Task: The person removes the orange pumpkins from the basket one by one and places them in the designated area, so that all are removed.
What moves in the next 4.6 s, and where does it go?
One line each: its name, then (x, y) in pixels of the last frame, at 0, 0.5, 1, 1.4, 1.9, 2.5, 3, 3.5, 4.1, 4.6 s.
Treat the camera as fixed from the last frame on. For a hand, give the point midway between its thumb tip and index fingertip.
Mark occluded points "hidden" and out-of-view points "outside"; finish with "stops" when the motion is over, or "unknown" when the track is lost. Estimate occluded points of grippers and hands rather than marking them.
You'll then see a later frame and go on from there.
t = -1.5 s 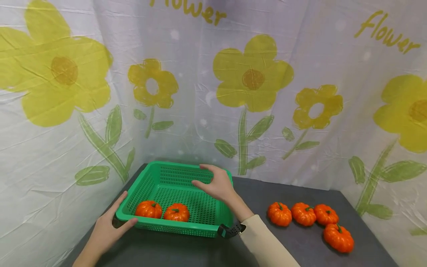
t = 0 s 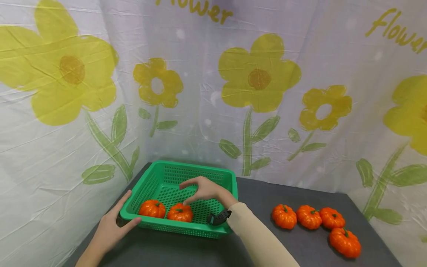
small orange pumpkin: (181, 214) (181, 214) (181, 214) (181, 213) (181, 212) (181, 205) (186, 202) (189, 199) (198, 198) (210, 197)
right hand: (178, 195) (180, 208) (178, 212) (179, 210) (180, 208) (182, 201) (185, 198) (188, 196) (197, 195) (208, 194)

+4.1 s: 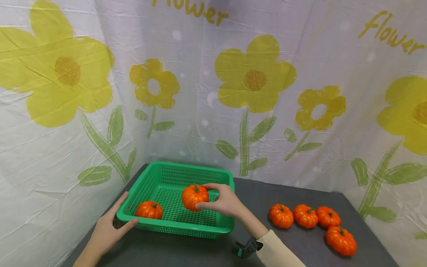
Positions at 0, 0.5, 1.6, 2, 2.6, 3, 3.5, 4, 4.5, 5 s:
small orange pumpkin: (195, 198) (207, 197) (228, 196) (237, 197) (265, 206) (283, 214) (303, 220) (310, 232) (314, 237) (315, 238)
right hand: (195, 195) (206, 195) (227, 194) (237, 196) (264, 205) (284, 214) (302, 219) (309, 232) (314, 236) (315, 236)

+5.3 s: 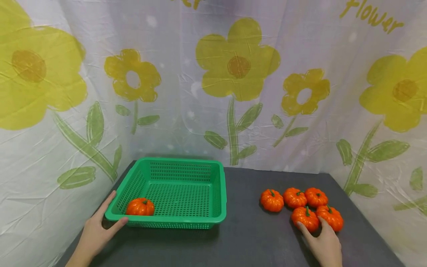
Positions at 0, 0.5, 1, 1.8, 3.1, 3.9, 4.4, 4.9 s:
right hand: (304, 218) (304, 218) (307, 217) (298, 210) (251, 194) (221, 182) (204, 179) (190, 175)

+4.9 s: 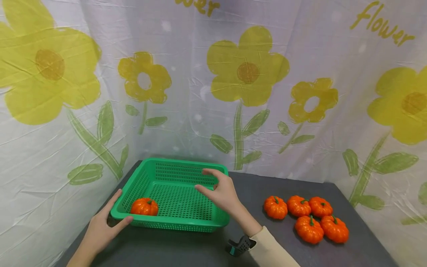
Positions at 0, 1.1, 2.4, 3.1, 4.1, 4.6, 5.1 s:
right hand: (195, 177) (176, 172) (156, 189) (154, 200) (148, 205) (144, 203) (146, 196)

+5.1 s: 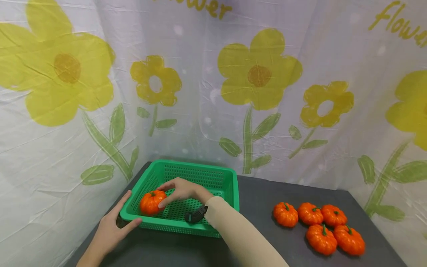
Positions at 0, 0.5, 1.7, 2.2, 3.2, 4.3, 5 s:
small orange pumpkin: (153, 203) (159, 192) (193, 193) (213, 199) (261, 201) (288, 233) (293, 236)
right hand: (155, 197) (160, 188) (193, 190) (212, 196) (261, 201) (286, 230) (291, 233)

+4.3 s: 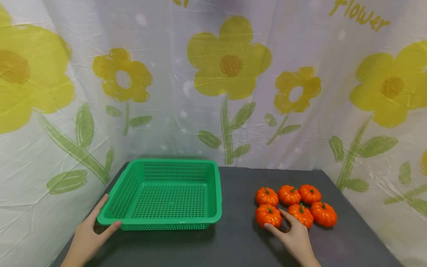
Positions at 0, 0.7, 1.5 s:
right hand: (267, 214) (271, 217) (275, 212)

